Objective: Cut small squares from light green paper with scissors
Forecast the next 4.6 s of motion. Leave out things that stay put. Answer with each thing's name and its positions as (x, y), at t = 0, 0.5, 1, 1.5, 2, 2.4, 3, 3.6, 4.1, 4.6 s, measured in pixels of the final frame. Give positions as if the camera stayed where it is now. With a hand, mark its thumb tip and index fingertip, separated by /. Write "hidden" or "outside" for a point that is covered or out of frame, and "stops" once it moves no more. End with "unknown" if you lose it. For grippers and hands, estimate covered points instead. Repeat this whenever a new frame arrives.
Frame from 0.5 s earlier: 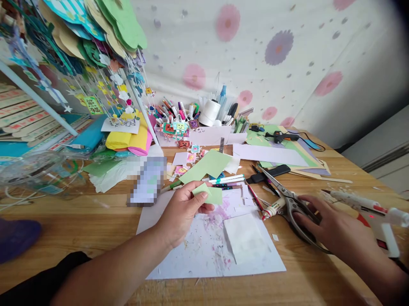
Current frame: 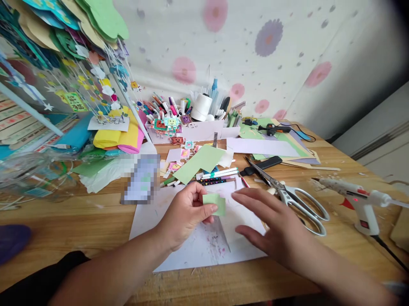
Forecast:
small light green paper square: (212, 203) (220, 203) (219, 199) (219, 201) (221, 200) (220, 201) (223, 200) (220, 201) (219, 203) (223, 206)
left hand: (219, 204)/(207, 200) (214, 198)/(212, 203) (211, 196)/(209, 195) (214, 198)/(208, 200) (217, 201)/(211, 204) (219, 202)/(210, 203) (219, 204)/(211, 207) (217, 204)/(209, 207) (220, 206)/(210, 214) (223, 209)/(220, 214)
right hand: (243, 222)/(234, 195) (228, 215)/(221, 196) (229, 208)/(219, 189) (224, 211)/(222, 192) (226, 196)/(233, 199) (222, 201)/(234, 204) (221, 205)/(224, 191) (225, 200)/(230, 205) (225, 199)/(228, 205) (228, 198)/(231, 206)

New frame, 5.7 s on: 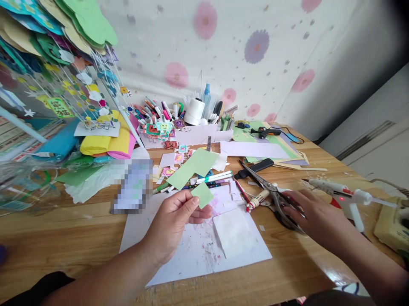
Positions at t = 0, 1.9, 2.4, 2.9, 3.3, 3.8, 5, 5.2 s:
large silver-handled scissors: (276, 196) (233, 235) (229, 233) (226, 231) (220, 227) (251, 209) (276, 192) (276, 192)
small light green paper square: (203, 196) (191, 198) (189, 197) (187, 196) (187, 194) (189, 190) (211, 260) (208, 258)
thin green paper offcut: hidden hidden hidden hidden hidden (212, 223) (212, 223) (208, 203)
left hand: (201, 197)/(196, 209) (195, 197)/(189, 211) (194, 197)/(187, 210) (193, 196)/(187, 208) (193, 195)/(185, 206) (193, 190)/(190, 200) (207, 261)/(201, 276) (202, 261)/(197, 284)
right hand: (286, 203)/(281, 196) (238, 270)/(228, 255) unknown

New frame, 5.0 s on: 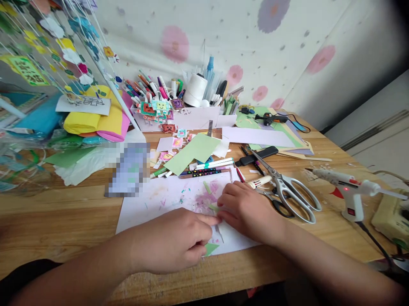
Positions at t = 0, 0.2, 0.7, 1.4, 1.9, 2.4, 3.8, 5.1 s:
small light green paper square: (210, 248) (207, 245) (207, 194) (243, 205) (233, 212) (247, 197) (228, 182) (228, 182)
light green paper sheet: (192, 153) (192, 153) (192, 153) (192, 153) (192, 153) (192, 153) (194, 153) (196, 177)
left hand: (205, 246)/(199, 261) (199, 246)/(194, 268) (207, 197)/(199, 211) (214, 228)/(219, 230) (208, 231)/(220, 232) (208, 228)/(216, 231) (193, 178)/(189, 193) (200, 185)/(200, 171)
right hand: (222, 212)/(223, 211) (214, 194)/(217, 196) (233, 191)/(228, 191) (249, 201)/(247, 204) (236, 207)/(233, 212) (251, 195)/(247, 198) (214, 144)/(213, 146) unknown

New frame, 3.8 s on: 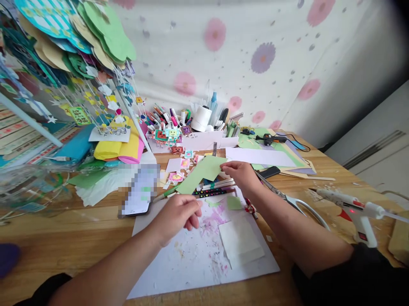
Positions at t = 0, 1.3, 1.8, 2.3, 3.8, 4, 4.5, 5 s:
large silver-handled scissors: (285, 199) hidden hidden (248, 250) (246, 242) (252, 240) (254, 257) (247, 253)
light green paper sheet: (201, 173) (206, 199) (203, 201) (205, 207) (217, 220) (216, 202) (219, 215) (215, 215)
left hand: (203, 200)/(199, 214) (211, 207)/(209, 193) (205, 207)/(208, 195) (207, 209)/(209, 197) (220, 226)/(225, 212) (211, 211)/(214, 204) (208, 216)/(200, 224) (206, 216)/(202, 222)

